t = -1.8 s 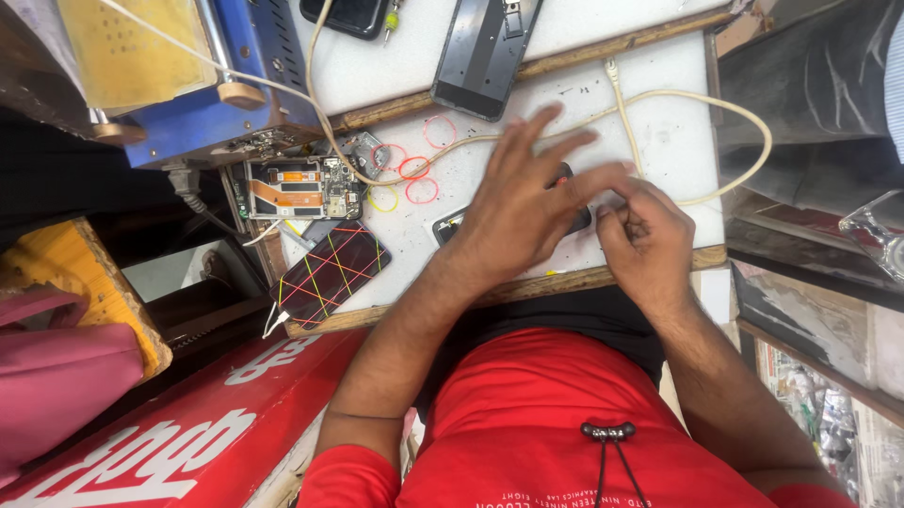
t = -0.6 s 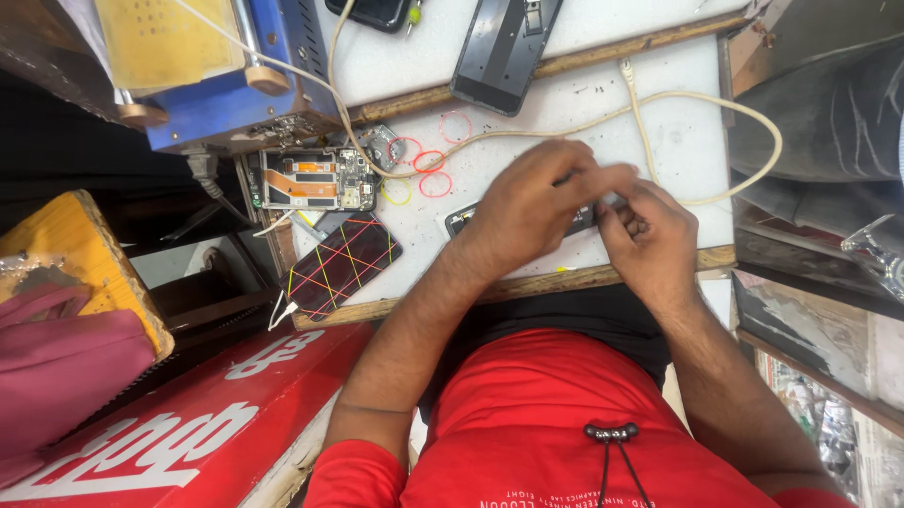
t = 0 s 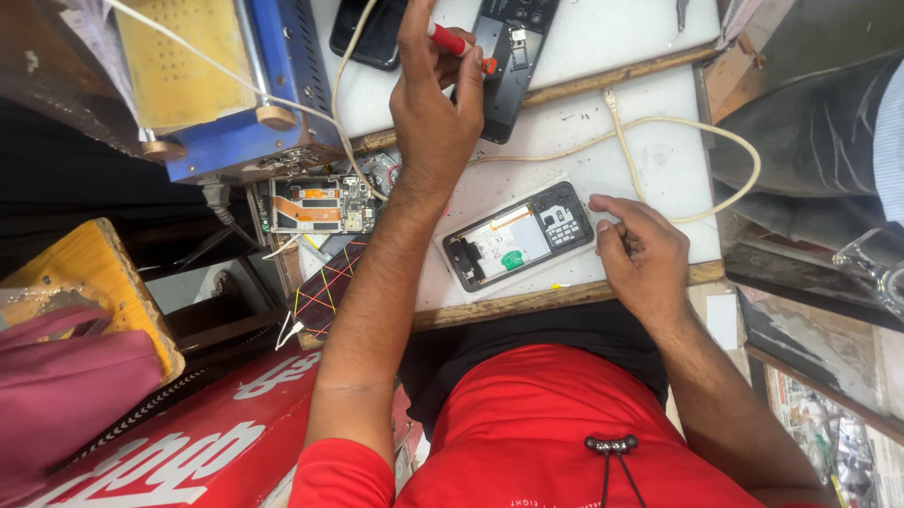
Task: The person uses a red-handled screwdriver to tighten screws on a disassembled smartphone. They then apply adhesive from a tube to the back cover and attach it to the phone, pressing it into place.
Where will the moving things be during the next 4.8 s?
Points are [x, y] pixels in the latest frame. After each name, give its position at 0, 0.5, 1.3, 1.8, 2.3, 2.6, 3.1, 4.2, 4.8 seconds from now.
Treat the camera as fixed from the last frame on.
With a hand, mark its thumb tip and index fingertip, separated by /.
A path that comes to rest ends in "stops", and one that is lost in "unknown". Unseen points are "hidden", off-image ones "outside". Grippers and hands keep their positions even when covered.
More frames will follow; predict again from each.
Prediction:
red-handled screwdriver: [459, 47] [465, 98] [555, 227] [551, 244] [558, 246] [565, 245] [568, 246] stops
left hand: [474, 52]/[428, 0] [479, 104]/[415, 50] [569, 233]/[542, 194] [564, 246]/[544, 218] [566, 248]/[555, 223] [569, 252]/[562, 229] [568, 253]/[564, 230] [578, 263]/[624, 248] [581, 271]/[614, 245]
right hand: [604, 224]/[596, 200] [599, 224]/[597, 202] [583, 233]/[585, 226] [643, 231]/[621, 201] [641, 227]/[615, 207] [640, 226]/[616, 208] [639, 227]/[614, 209] [735, 376]/[722, 361] [643, 284]/[635, 269]

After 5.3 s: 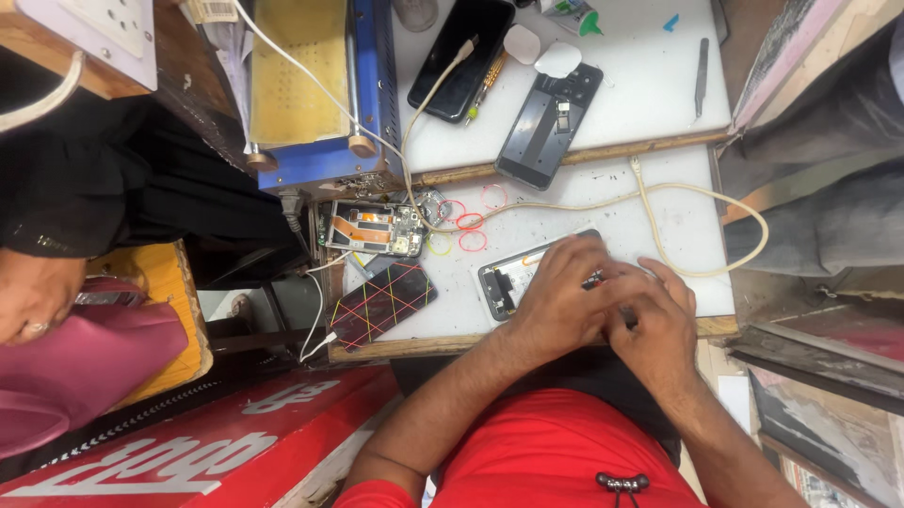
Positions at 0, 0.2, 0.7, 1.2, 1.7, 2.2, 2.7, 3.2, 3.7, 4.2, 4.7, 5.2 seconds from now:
red-handled screwdriver: [595, 278] [597, 279] [604, 287] [614, 286] [520, 120] [514, 115] [527, 236] [541, 273] [553, 306] [549, 313] [554, 266] [586, 255]
left hand: [612, 302]/[649, 282] [607, 300]/[645, 283] [611, 315]/[642, 301] [602, 316]/[635, 287] [531, 125]/[502, 75] [525, 117]/[487, 68] [543, 239]/[496, 188] [557, 279]/[519, 235] [566, 314]/[539, 290] [561, 323]/[560, 301] [562, 271]/[541, 244] [593, 263]/[585, 232]
right hand: [611, 305]/[609, 279] [610, 305]/[612, 281] [607, 301]/[610, 284] [609, 296]/[611, 277] [615, 297]/[612, 274] [618, 293]/[616, 269] [582, 273]/[592, 245] [572, 287]/[581, 279] [582, 303]/[584, 295] [583, 308]/[575, 297] [615, 294]/[610, 276] [609, 288]/[614, 266]

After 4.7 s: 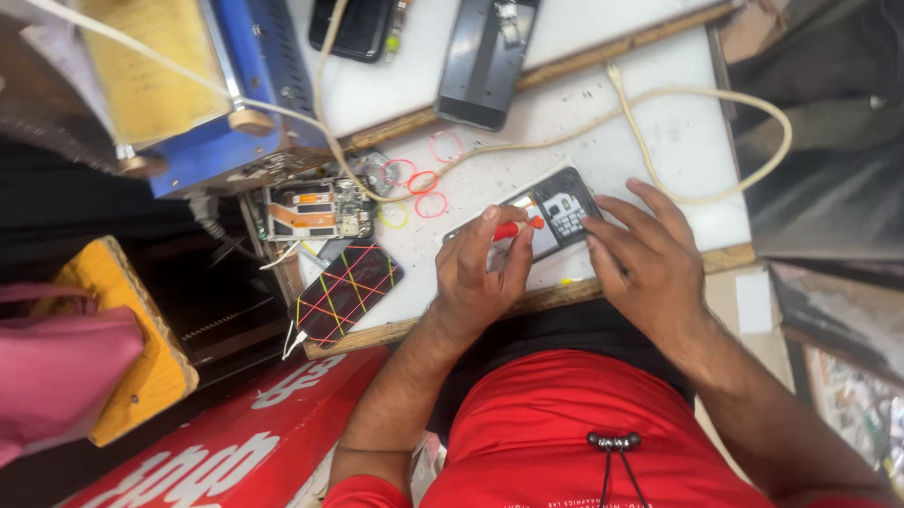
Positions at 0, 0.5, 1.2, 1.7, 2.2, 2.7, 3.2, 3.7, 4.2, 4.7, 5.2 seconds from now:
red-handled screwdriver: [513, 229] [551, 207] [556, 211] [567, 205] [577, 210] [587, 215] [584, 220] [582, 225] [550, 230] [578, 216] [502, 282]
left hand: [527, 229]/[487, 209] [564, 211]/[542, 182] [565, 216]/[550, 189] [573, 214]/[559, 190] [577, 229]/[617, 200] [586, 229]/[628, 206] [580, 229]/[619, 205] [588, 237]/[629, 226] [588, 239]/[620, 220] [589, 229]/[638, 207] [508, 298]/[449, 268]
right hand: [596, 240]/[587, 221] [590, 233]/[592, 208] [587, 237]/[591, 211] [588, 230]/[590, 207] [637, 233]/[627, 209] [634, 231]/[630, 203] [581, 109]/[574, 84] [508, 46]/[518, 33] [677, 87]/[663, 114] [654, 230]/[645, 245] [567, 267]/[576, 262]

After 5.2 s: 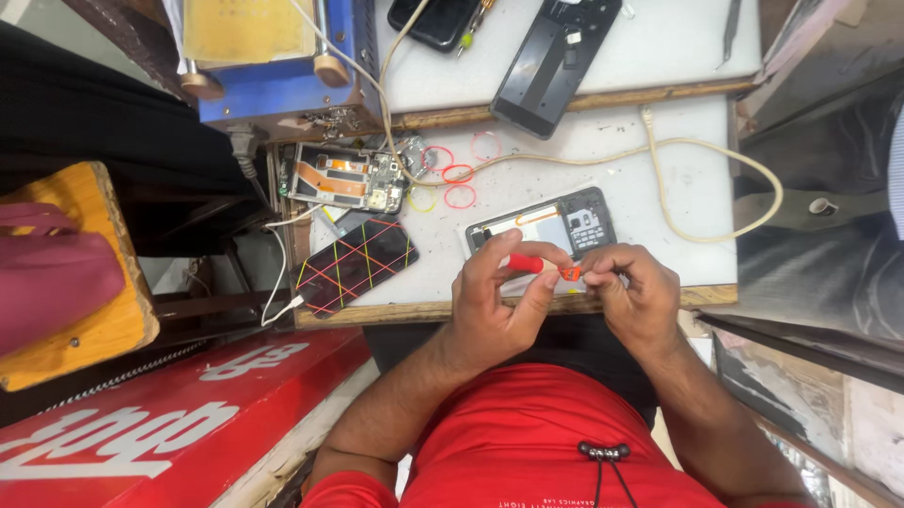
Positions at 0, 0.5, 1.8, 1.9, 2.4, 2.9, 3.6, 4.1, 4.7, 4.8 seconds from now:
red-handled screwdriver: [538, 265] [571, 278] [607, 223] [608, 223] [607, 224] [610, 224] [648, 239] [642, 240] [636, 240] [651, 251]
left hand: [552, 275]/[518, 228] [571, 286]/[552, 271] [616, 236]/[615, 194] [616, 235]/[616, 193] [614, 234]/[614, 192] [617, 236]/[620, 195] [630, 286]/[677, 250] [633, 278]/[688, 252] [632, 275]/[665, 251] [642, 278]/[682, 258]
right hand: [591, 269]/[599, 266] [577, 271]/[588, 265] [672, 224]/[660, 210] [671, 225]/[660, 211] [668, 225]/[657, 211] [663, 227]/[652, 211] [676, 235]/[704, 200] [626, 266]/[648, 218] [618, 271]/[633, 242] [611, 268]/[632, 236]

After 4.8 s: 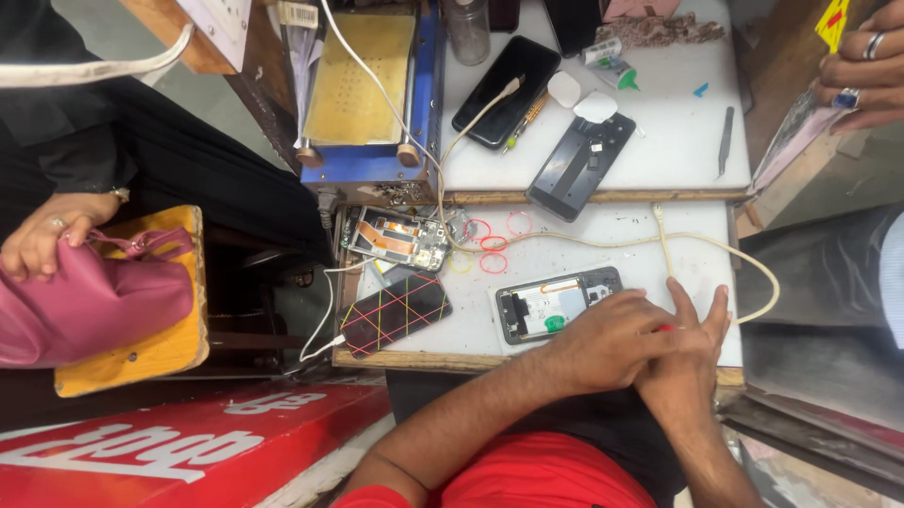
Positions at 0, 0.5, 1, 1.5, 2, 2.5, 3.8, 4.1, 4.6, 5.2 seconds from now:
red-handled screwdriver: [664, 329] [660, 325] [656, 321] [651, 308] [457, 264] [456, 288] [516, 307] [515, 295] stops
left hand: [657, 354]/[692, 337] [639, 350]/[677, 333] [641, 346]/[684, 331] [647, 344]/[656, 321] [477, 269]/[423, 236] [473, 295]/[424, 261] [531, 312]/[474, 284] [534, 300]/[476, 268] [539, 299]/[482, 264] [545, 302]/[486, 269]
right hand: [630, 346]/[649, 318] [625, 347]/[642, 312] [625, 341]/[644, 300] [627, 334]/[644, 294] [626, 207]/[625, 188] [603, 166]/[610, 168] [578, 300]/[565, 303] [577, 288]/[567, 292] [582, 292]/[572, 295] [588, 291]/[572, 299]

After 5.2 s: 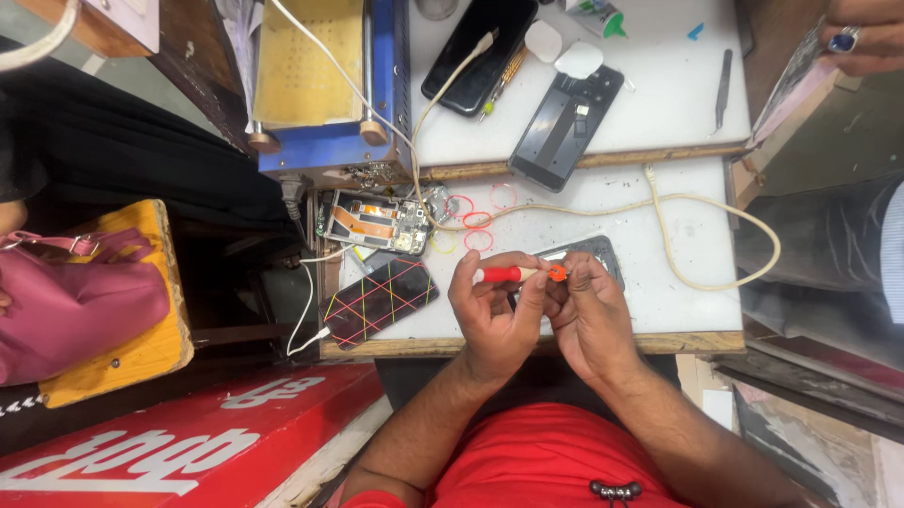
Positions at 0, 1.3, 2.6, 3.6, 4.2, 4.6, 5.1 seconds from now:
red-handled screwdriver: [516, 274] [518, 281] [451, 282] [495, 286] [515, 290] [519, 291] [559, 241]
opened smartphone with white interior and green sticker: [562, 275] [562, 275] [570, 273] [578, 264] stops
left hand: [540, 282]/[477, 252] [540, 283]/[479, 260] [478, 289]/[414, 256] [516, 292]/[457, 259] [532, 291]/[488, 267] [538, 289]/[499, 267] [575, 247]/[544, 208]
right hand: [586, 266]/[568, 275] [590, 274]/[563, 265] [524, 306]/[524, 268] [544, 294]/[546, 283] [549, 290]/[549, 281] [546, 301]/[552, 261] [692, 260]/[695, 241]

